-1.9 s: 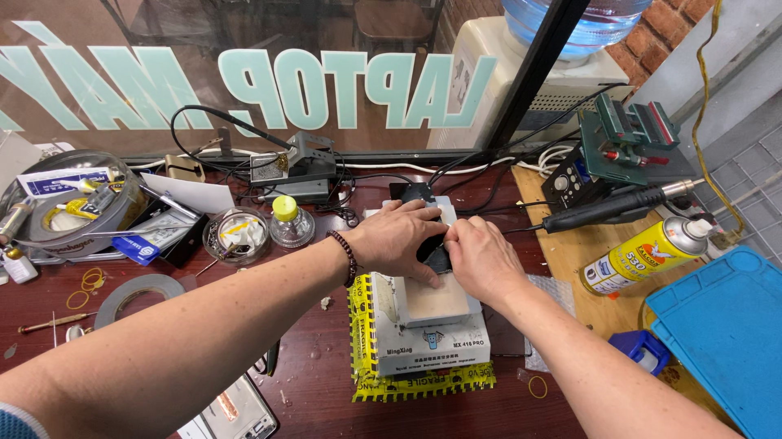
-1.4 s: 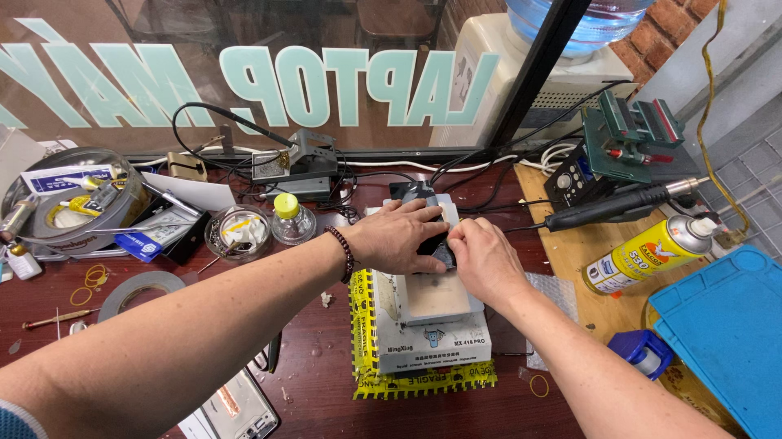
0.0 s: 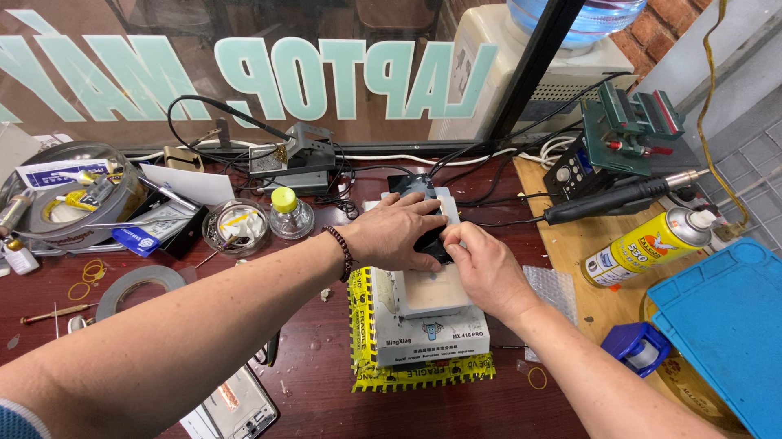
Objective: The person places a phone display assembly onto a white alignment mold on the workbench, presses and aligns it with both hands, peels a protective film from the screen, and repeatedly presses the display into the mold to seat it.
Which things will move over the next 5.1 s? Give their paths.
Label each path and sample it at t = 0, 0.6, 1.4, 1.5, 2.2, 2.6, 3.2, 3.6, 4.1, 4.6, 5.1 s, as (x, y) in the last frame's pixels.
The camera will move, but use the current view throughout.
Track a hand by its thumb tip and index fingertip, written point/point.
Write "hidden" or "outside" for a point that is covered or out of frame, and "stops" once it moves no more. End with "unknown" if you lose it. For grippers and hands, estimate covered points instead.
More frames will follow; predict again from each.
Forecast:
small piece of clear film: hidden (445, 249) (452, 260) (457, 261) hidden hidden hidden hidden (441, 241) (447, 245) (448, 249)
right hand: (450, 244)/(452, 241) (455, 254)/(458, 252) (471, 259)/(467, 258) (476, 258)/(471, 260) (468, 242)/(457, 235) (443, 242)/(442, 240) (451, 247)/(456, 247) (449, 241)/(452, 240) (456, 233)/(453, 236) (462, 242)/(460, 246) (460, 245)/(454, 249)

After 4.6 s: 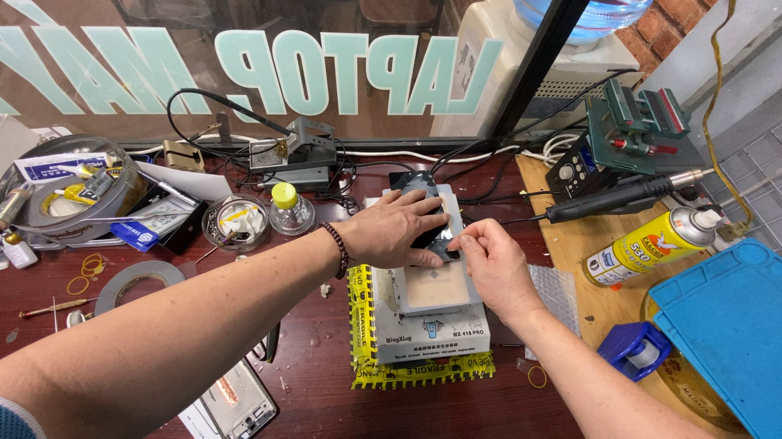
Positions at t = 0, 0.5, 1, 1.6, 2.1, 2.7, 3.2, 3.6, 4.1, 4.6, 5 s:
small piece of clear film: (448, 243) (449, 247) (451, 247) (491, 236) (435, 234) hidden hidden hidden hidden hidden hidden
left hand: (438, 271)/(445, 217) (435, 267)/(434, 221) (423, 239)/(431, 231) (450, 234)/(441, 218) (429, 231)/(432, 247) (295, 243)/(300, 244) (320, 281)/(324, 282) (319, 273)/(318, 276) (452, 272)/(436, 215) (443, 262)/(434, 222) (438, 268)/(434, 222)
right hand: (463, 240)/(461, 244) (461, 243)/(455, 247) (469, 239)/(460, 244) (503, 241)/(512, 226) (437, 243)/(434, 215) (461, 230)/(457, 232) (511, 238)/(506, 240) (497, 241)/(492, 241) (438, 237)/(478, 217) (450, 235)/(467, 224) (445, 242)/(476, 229)

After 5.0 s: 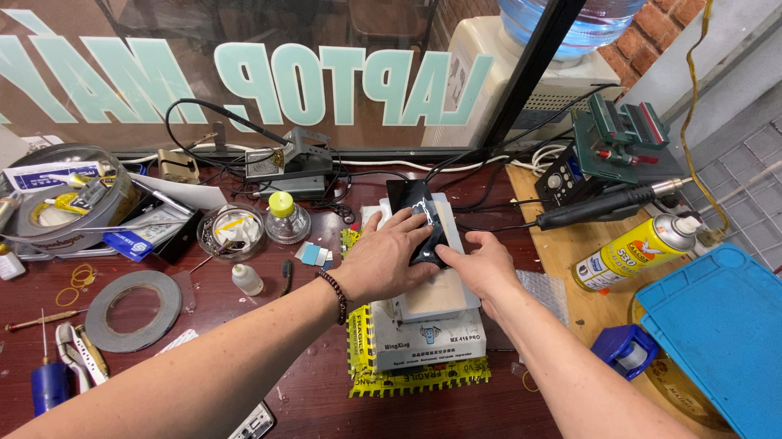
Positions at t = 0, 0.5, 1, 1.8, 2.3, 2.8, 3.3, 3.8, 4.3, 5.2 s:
left hand: (433, 275)/(428, 230) (431, 276)/(427, 249) (437, 267)/(425, 256) (451, 238)/(445, 241) (319, 284)/(320, 278) (319, 300)/(314, 291) (309, 269)/(316, 279) (437, 255)/(439, 214) (433, 272)/(437, 230) (434, 274)/(437, 233)
right hand: (439, 249)/(468, 236) (500, 231)/(492, 217) (494, 244)/(489, 236) (463, 236)/(457, 242) (475, 238)/(472, 245) (494, 251)/(488, 256) (494, 246)/(484, 249) (482, 282)/(451, 234) (483, 279)/(453, 237) (482, 288)/(448, 241)

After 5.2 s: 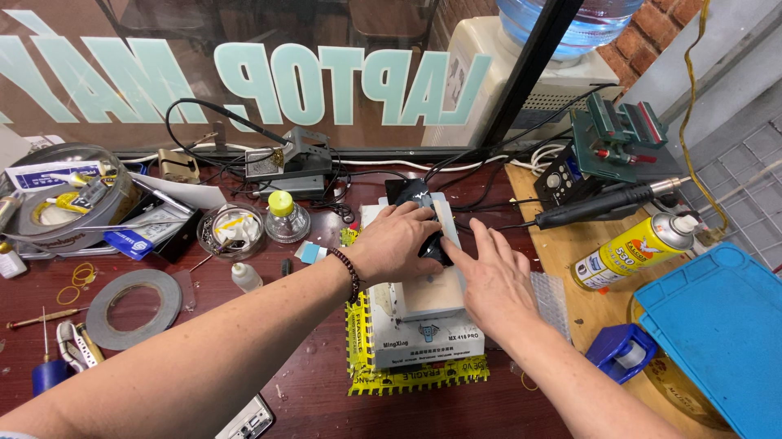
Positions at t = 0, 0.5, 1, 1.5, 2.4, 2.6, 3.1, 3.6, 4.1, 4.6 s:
right hand: (481, 287)/(447, 240) (473, 278)/(440, 237) (481, 285)/(442, 239) (484, 279)/(444, 237) (470, 272)/(437, 234) (473, 285)/(439, 247) (482, 294)/(444, 248) (482, 293)/(449, 247) (476, 289)/(444, 245) (483, 291)/(448, 247)

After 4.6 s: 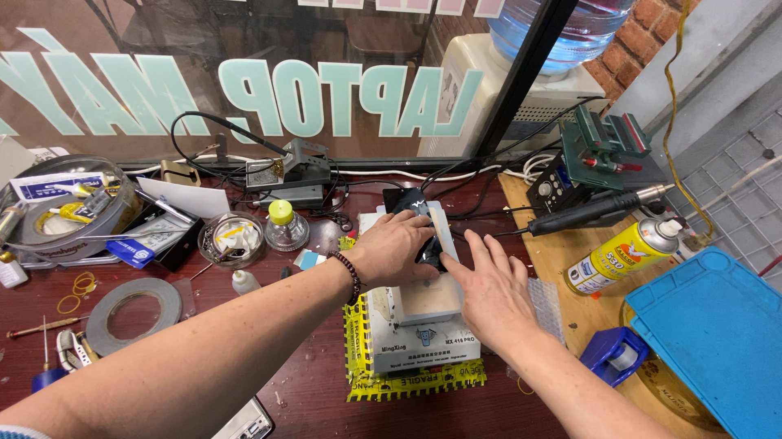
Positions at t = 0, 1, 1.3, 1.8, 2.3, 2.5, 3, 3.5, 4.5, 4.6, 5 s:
right hand: (479, 297)/(444, 254) (467, 289)/(436, 247) (472, 273)/(443, 243) (472, 278)/(439, 255) (466, 270)/(437, 245) (468, 285)/(427, 253) (468, 286)/(430, 256) (468, 286)/(432, 259) (479, 287)/(442, 260) (478, 272)/(448, 243) (472, 300)/(442, 258)

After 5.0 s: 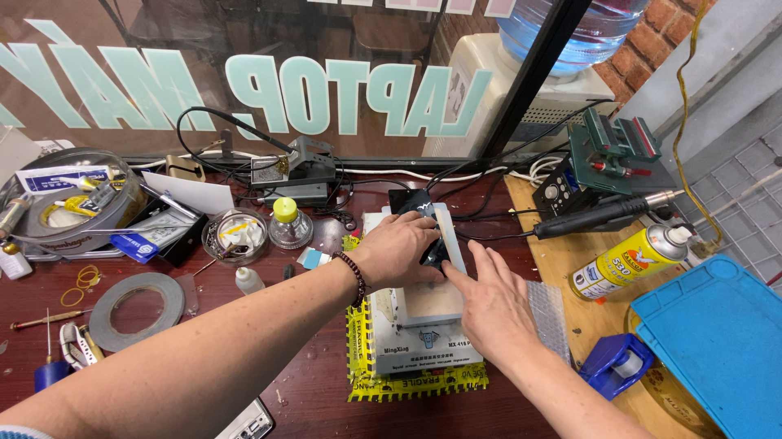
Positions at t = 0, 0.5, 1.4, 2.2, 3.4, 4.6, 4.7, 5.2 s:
right hand: (475, 302)/(445, 259) (474, 287)/(435, 264) (449, 265)/(450, 264) (452, 268)/(454, 265) (452, 286)/(454, 284) (468, 253)/(463, 261) (470, 255)/(466, 262) (480, 261)/(472, 270)

